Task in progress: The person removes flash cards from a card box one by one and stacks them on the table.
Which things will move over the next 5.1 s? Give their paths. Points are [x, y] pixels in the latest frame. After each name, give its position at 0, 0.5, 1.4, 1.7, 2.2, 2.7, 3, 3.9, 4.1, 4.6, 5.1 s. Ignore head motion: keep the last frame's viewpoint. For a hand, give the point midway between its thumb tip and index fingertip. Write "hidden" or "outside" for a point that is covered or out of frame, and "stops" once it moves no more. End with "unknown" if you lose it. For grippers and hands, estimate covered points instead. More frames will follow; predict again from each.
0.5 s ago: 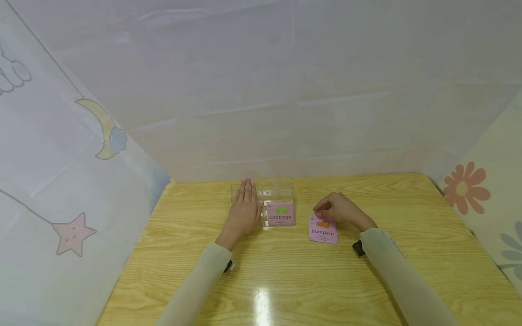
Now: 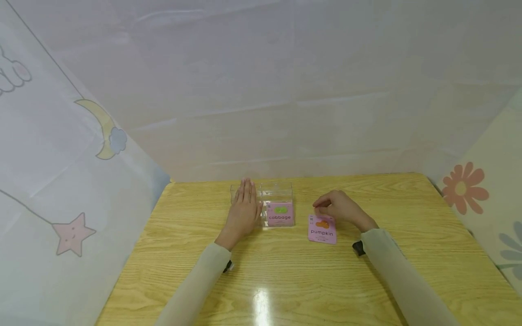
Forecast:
right hand: [322, 209] [318, 207] [313, 200] [311, 199] [308, 198] [304, 198] [299, 200] [286, 207] [285, 207] [281, 209] [280, 212]

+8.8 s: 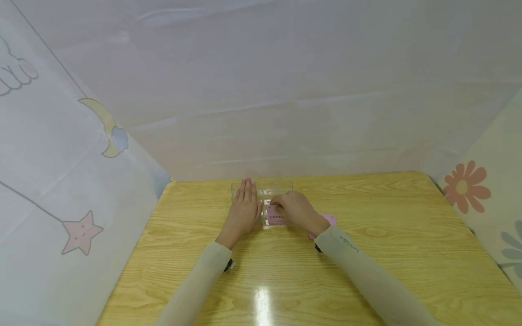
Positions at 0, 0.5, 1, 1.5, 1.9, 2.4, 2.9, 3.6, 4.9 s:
pink cabbage flash card: [277, 215] [277, 214] [277, 213] [278, 211] [279, 210] [281, 208] [284, 207] [290, 207] [307, 216]
right hand: [277, 209] [278, 209] [278, 205] [279, 202] [281, 201] [285, 197] [289, 196] [296, 195] [312, 202]

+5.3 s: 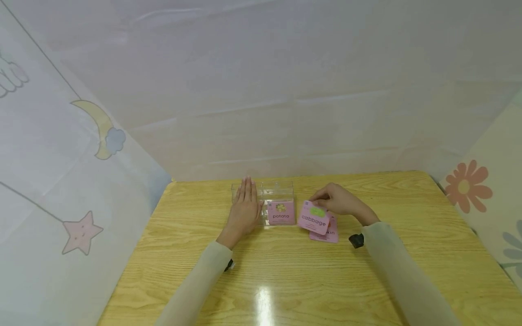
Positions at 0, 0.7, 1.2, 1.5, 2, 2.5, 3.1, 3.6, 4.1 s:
pink cabbage flash card: [314, 218] [321, 224] [323, 225] [323, 227] [322, 227] [323, 226] [322, 226] [317, 231] [317, 231]
right hand: [318, 203] [325, 209] [326, 211] [326, 213] [325, 213] [324, 213] [322, 213] [324, 208] [318, 204]

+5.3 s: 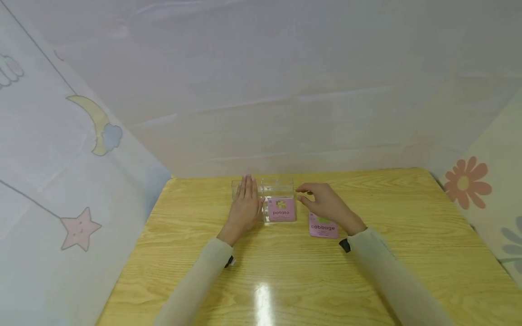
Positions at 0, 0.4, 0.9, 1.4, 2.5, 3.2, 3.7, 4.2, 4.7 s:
right hand: [303, 196] [294, 197] [287, 200] [284, 202] [280, 208] stops

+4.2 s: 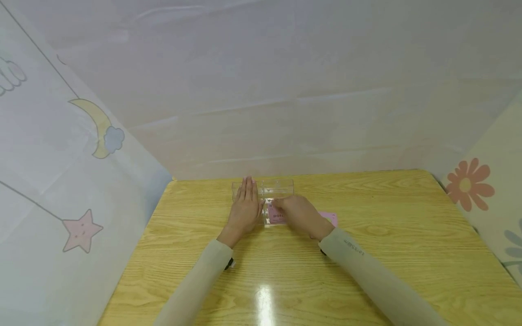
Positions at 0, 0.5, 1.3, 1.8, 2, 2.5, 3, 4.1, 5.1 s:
pink potato flash card: [276, 214] [277, 214] [277, 214] [277, 213] [278, 212] [279, 210] [280, 208] [284, 208] [302, 216]
right hand: [280, 208] [280, 207] [280, 207] [282, 206] [283, 206] [282, 202] [283, 198] [290, 196] [306, 201]

